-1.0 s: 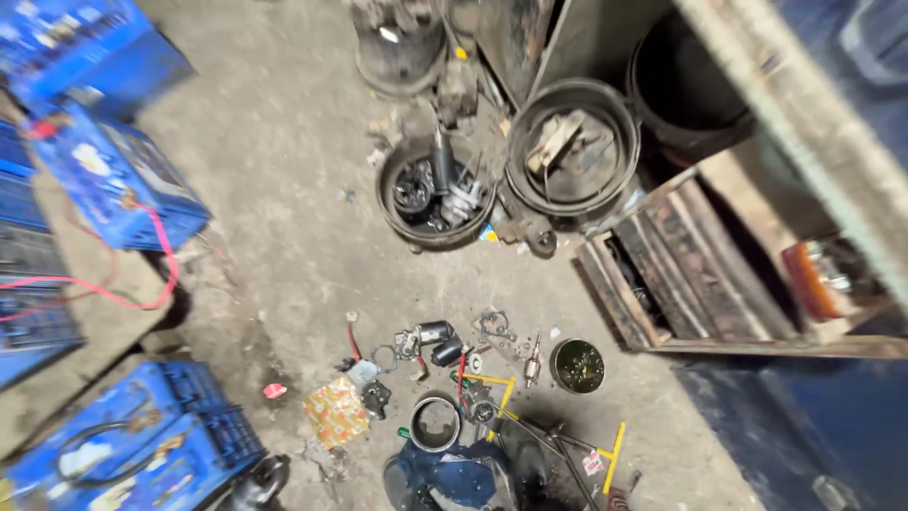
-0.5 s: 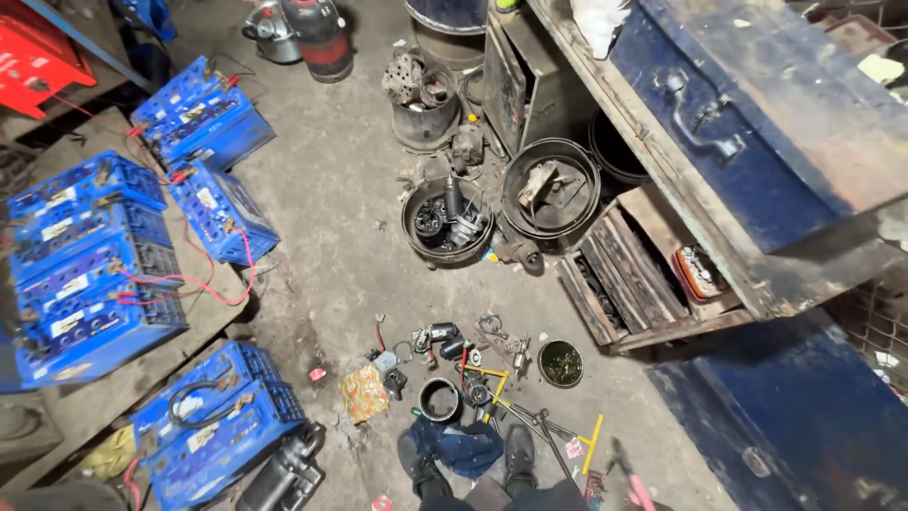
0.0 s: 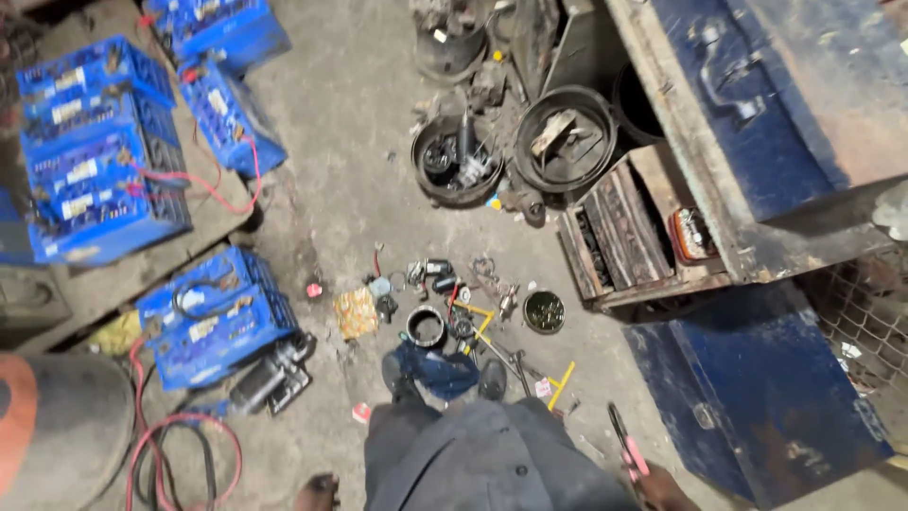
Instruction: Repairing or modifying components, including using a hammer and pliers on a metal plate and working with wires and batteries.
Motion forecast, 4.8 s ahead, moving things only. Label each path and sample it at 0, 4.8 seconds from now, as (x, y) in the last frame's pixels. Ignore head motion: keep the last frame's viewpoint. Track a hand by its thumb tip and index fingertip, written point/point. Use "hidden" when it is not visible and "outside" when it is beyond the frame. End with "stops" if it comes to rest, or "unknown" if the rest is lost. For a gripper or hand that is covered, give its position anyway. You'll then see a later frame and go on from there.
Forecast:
left hand: (341, 468)/(335, 469) outside

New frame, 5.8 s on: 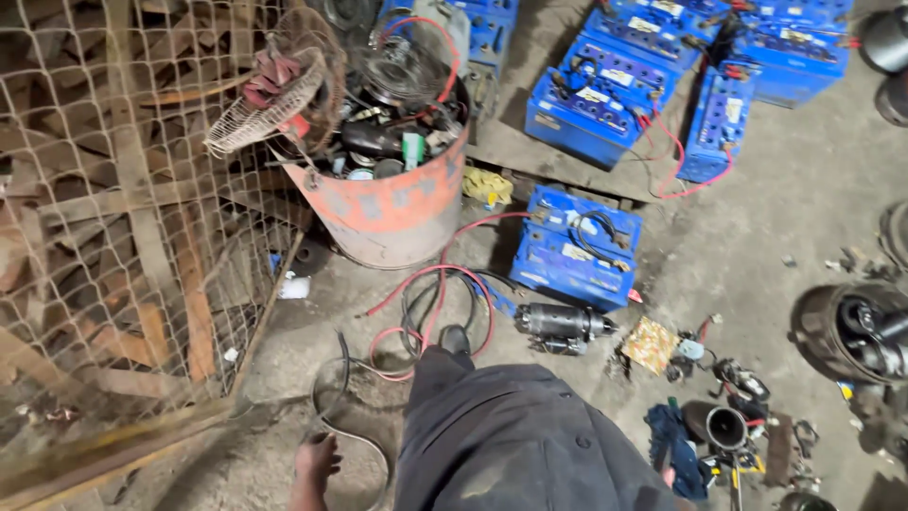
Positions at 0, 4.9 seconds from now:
left hand: (340, 432)/(339, 433) (375, 91)/(376, 105)
right hand: (658, 459)/(639, 472) (413, 146)/(410, 131)

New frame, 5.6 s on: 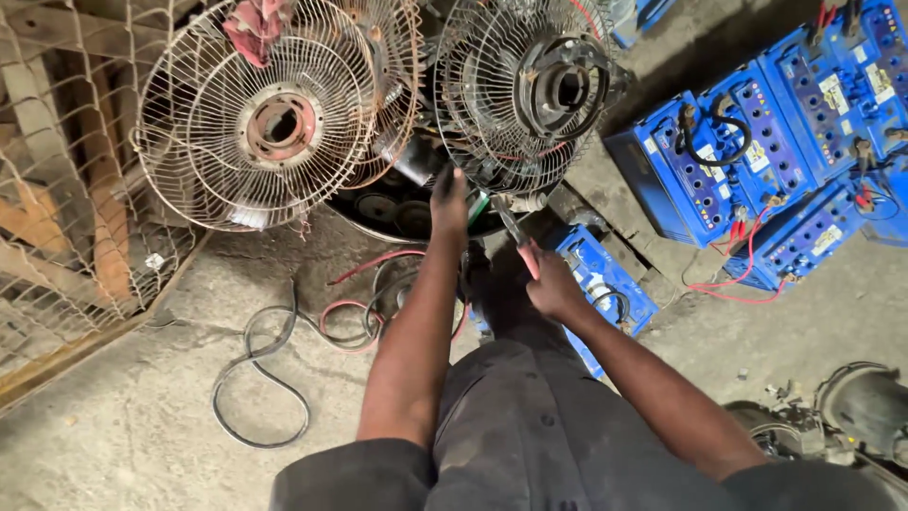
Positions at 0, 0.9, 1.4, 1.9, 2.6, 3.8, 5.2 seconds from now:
pliers with pink-red handles: (524, 248) (539, 243) (556, 258) (557, 251) (559, 251) (588, 268) (396, 323)
wire fan guard with black hub ring: (528, 89) (538, 94) (535, 95) (536, 96) (539, 93) (590, 127) (275, 141)
left hand: (459, 172)/(452, 165) (496, 187)/(496, 189) (492, 182)/(492, 183) (496, 186)/(488, 184) (506, 187)/(502, 186) (599, 125)/(567, 124) (220, 141)/(171, 114)
right hand: (534, 280)/(522, 248) (544, 289)/(548, 245) (567, 302)/(570, 262) (569, 294)/(574, 260) (570, 295)/(574, 262) (595, 295)/(598, 276) (421, 370)/(394, 311)

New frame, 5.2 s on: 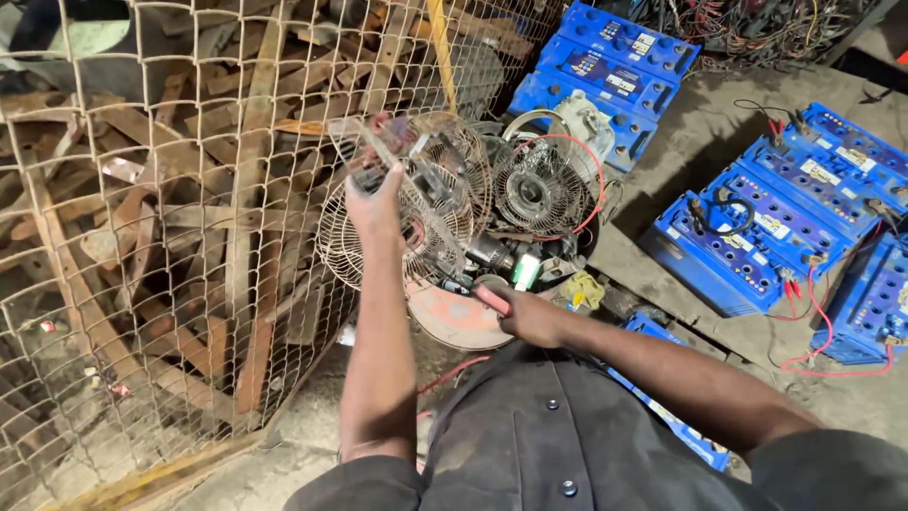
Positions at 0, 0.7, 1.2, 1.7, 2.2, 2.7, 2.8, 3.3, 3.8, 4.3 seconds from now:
pliers with pink-red handles: (482, 292) (512, 287) (526, 291) (508, 304) (507, 289) (495, 285) (480, 303) (520, 270) (518, 224) (521, 263)
wire fan guard with black hub ring: (411, 192) (432, 195) (443, 189) (428, 193) (429, 182) (423, 191) (414, 187) (424, 176) (403, 190) (403, 180)
left hand: (400, 166)/(379, 163) (435, 185)/(404, 186) (454, 179)/(431, 173) (438, 190)/(423, 195) (439, 182)/(420, 175) (423, 190)/(409, 188) (419, 192)/(404, 191) (435, 188)/(420, 187) (373, 203)/(354, 211) (380, 197)/(365, 199)
right hand: (504, 324)/(481, 288) (541, 317)/(531, 292) (552, 321)/(541, 310) (547, 337)/(521, 332) (543, 322)/(503, 298) (534, 308)/(514, 287) (530, 322)/(507, 302) (552, 284)/(541, 264) (547, 241)/(543, 219) (543, 294)/(524, 281)

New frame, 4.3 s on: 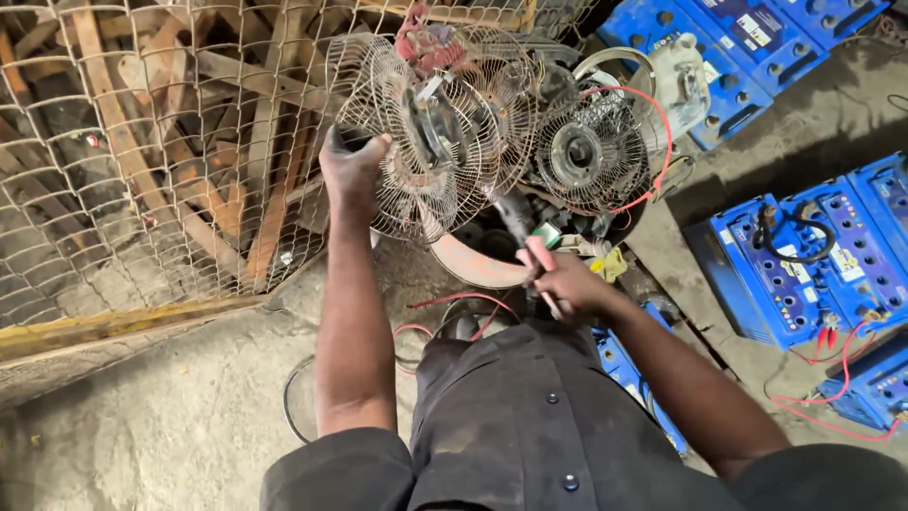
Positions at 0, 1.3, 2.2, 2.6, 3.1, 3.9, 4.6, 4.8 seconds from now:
pliers with pink-red handles: (529, 246) (550, 263) (481, 254) (476, 255) (482, 253) (483, 246) (476, 264) (487, 252)
wire fan guard with black hub ring: (414, 128) (414, 117) (425, 119) (433, 118) (437, 121) (424, 129) (441, 116) (442, 118)
left hand: (384, 142)/(365, 140) (382, 112)/(362, 103) (410, 114)/(394, 106) (429, 109)/(417, 99) (441, 108)/(428, 98) (429, 127)/(411, 120) (442, 125)/(427, 119) (449, 129)/(433, 125)
right hand: (540, 287)/(527, 265) (547, 304)/(540, 293) (504, 299)/(489, 279) (496, 299)/(475, 271) (497, 296)/(485, 277) (517, 284)/(513, 271) (496, 312)/(490, 300) (505, 288)/(508, 272)

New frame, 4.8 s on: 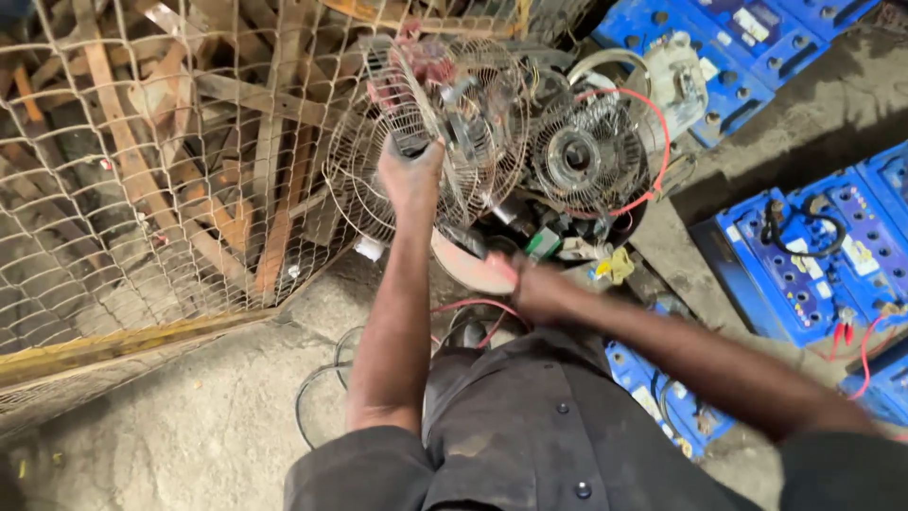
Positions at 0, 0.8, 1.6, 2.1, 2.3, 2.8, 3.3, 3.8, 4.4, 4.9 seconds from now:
pliers with pink-red handles: (490, 258) (477, 243) (501, 233) (516, 197) (515, 197) (518, 189) (501, 156) (380, 88) (422, 86) (452, 73)
wire fan guard with black hub ring: (437, 128) (414, 126) (418, 110) (401, 119) (401, 119) (404, 121) (394, 126) (375, 143) (382, 144) (396, 125)
left hand: (444, 138)/(429, 135) (412, 155)/(399, 150) (413, 157)/(401, 158) (374, 166)/(313, 143) (385, 178)/(399, 138) (439, 165)/(437, 155) (396, 158)/(394, 161) (413, 213)/(418, 203) (416, 218)/(429, 212) (313, 204)/(315, 207)
right hand: (508, 294)/(512, 277) (507, 265)/(515, 245) (542, 250)/(536, 220) (558, 217)/(550, 185) (558, 215)/(552, 183) (557, 203)/(558, 176) (492, 196)/(493, 160) (395, 135)/(395, 107) (423, 122)/(423, 104) (449, 113)/(453, 92)

